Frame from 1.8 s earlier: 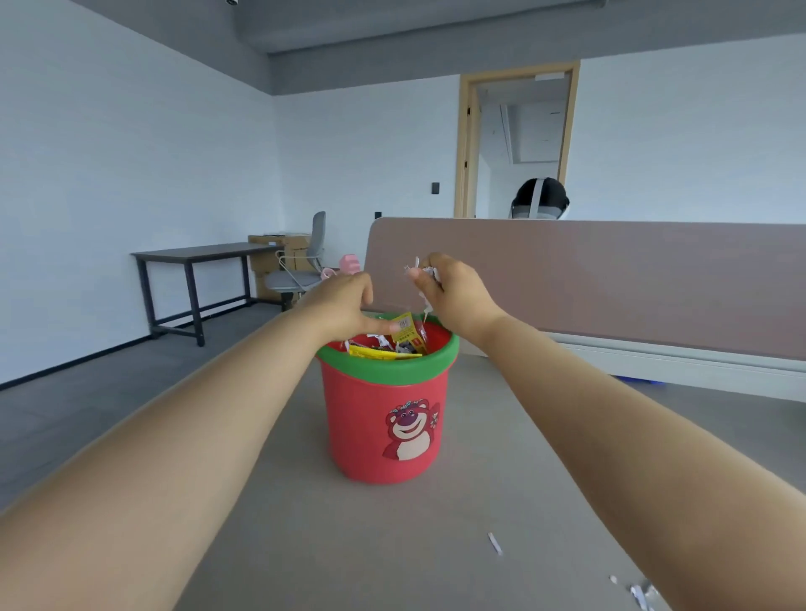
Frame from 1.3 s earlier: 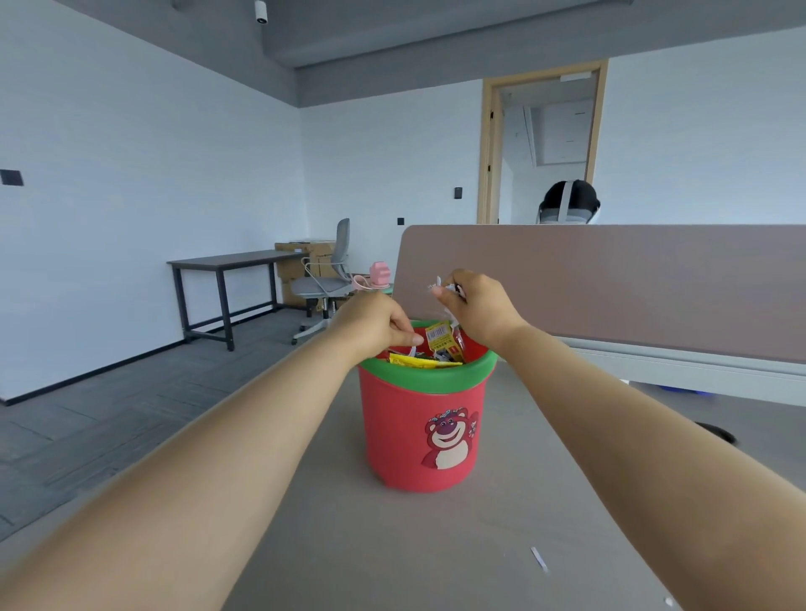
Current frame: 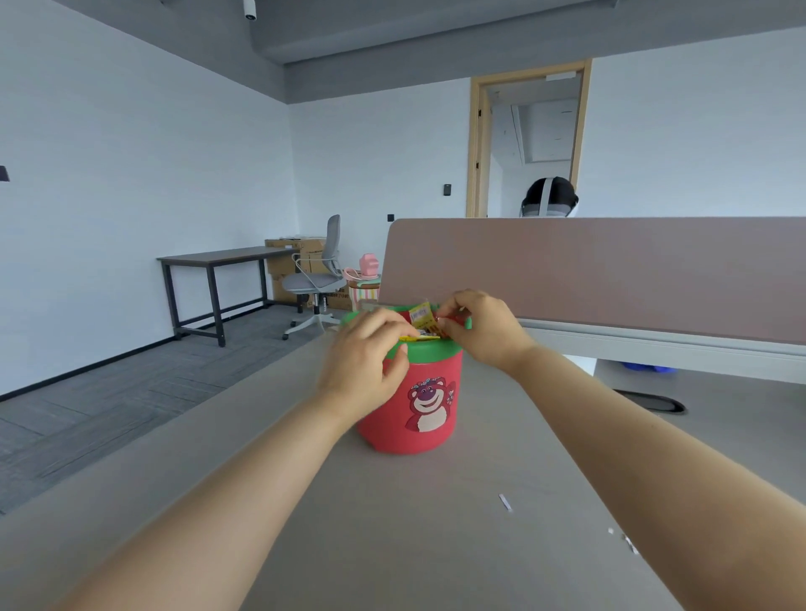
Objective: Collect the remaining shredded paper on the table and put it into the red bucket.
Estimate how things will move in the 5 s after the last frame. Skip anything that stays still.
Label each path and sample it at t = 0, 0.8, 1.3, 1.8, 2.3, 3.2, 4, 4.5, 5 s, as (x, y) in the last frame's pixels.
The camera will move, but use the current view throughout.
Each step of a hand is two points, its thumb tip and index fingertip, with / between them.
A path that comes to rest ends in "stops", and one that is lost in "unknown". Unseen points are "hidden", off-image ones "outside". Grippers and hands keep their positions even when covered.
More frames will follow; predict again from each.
clump of white paper shreds: (639, 544) (639, 544) (659, 542) (666, 546) (687, 555) (691, 561) (676, 556) (661, 542) (527, 336)
pinch of white paper shreds: hidden hidden hidden hidden hidden hidden hidden (696, 547) (639, 446)
left hand: (401, 343)/(412, 337) (617, 550)/(591, 488) (677, 590)/(648, 497) (683, 567)/(662, 495) (693, 599)/(668, 522) (686, 594)/(677, 531) (671, 537)/(665, 531) (662, 531)/(643, 529) (518, 328)/(509, 333)
right hand: (444, 320)/(443, 318) (684, 529)/(664, 483) (737, 527)/(695, 483) (711, 470)/(694, 447) (744, 551)/(705, 527) (742, 597)/(714, 535) (694, 553)/(690, 548) (706, 540)/(707, 546) (636, 441)/(655, 459)

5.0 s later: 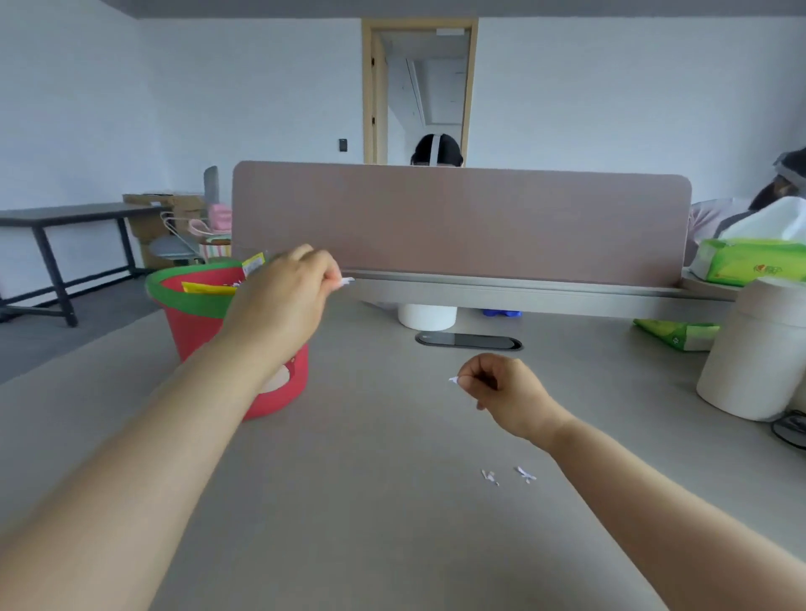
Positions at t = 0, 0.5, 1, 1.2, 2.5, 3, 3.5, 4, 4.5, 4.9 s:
pinch of white paper shreds: (453, 379) (287, 255) hidden hidden hidden hidden hidden hidden hidden hidden
left hand: (334, 272)/(328, 278) (226, 245)/(210, 282) (193, 245)/(201, 268) (174, 262)/(185, 256) (494, 507)/(498, 465) (508, 477)/(499, 467) (492, 466)/(488, 456) (476, 457)/(473, 460) (479, 467)/(482, 468) (458, 450)/(456, 456)
right hand: (453, 375)/(464, 389) (297, 255)/(294, 261) (260, 265)/(249, 264) (256, 256)/(258, 266) (541, 470)/(519, 444) (522, 480)/(513, 471) (532, 468)/(520, 464) (549, 456)/(536, 458) (537, 460)/(526, 462) (538, 461)/(526, 462)

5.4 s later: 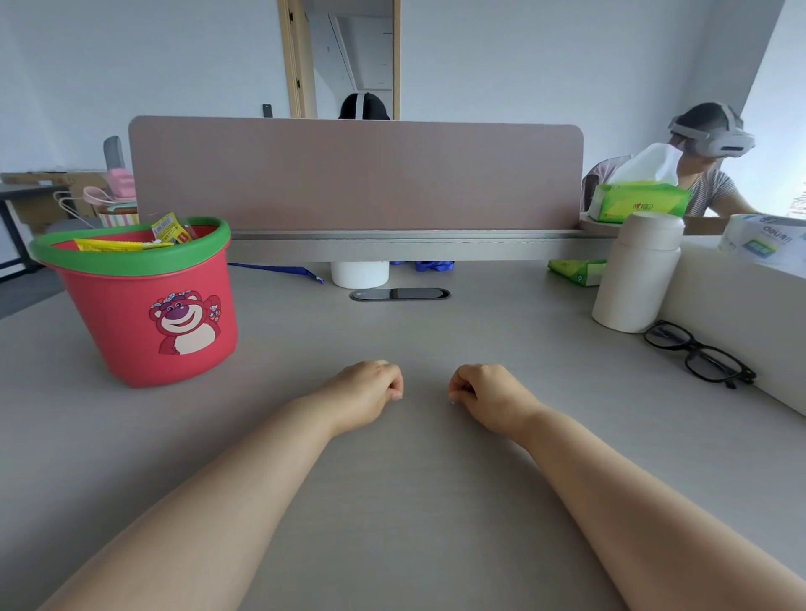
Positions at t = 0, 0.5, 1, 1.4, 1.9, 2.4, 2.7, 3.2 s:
left hand: (397, 385)/(396, 391) (394, 384)/(395, 391) (365, 347)/(370, 355) (328, 361)/(330, 371) (330, 377)/(332, 386) (322, 373)/(322, 381) (282, 315)/(285, 321) (99, 196)/(114, 204)
right hand: (462, 389)/(451, 395) (466, 394)/(455, 395) (428, 353)/(419, 362) (394, 381)/(388, 386) (393, 384)/(389, 386) (393, 385)/(389, 389) (354, 319)/(350, 331) (186, 191)/(172, 200)

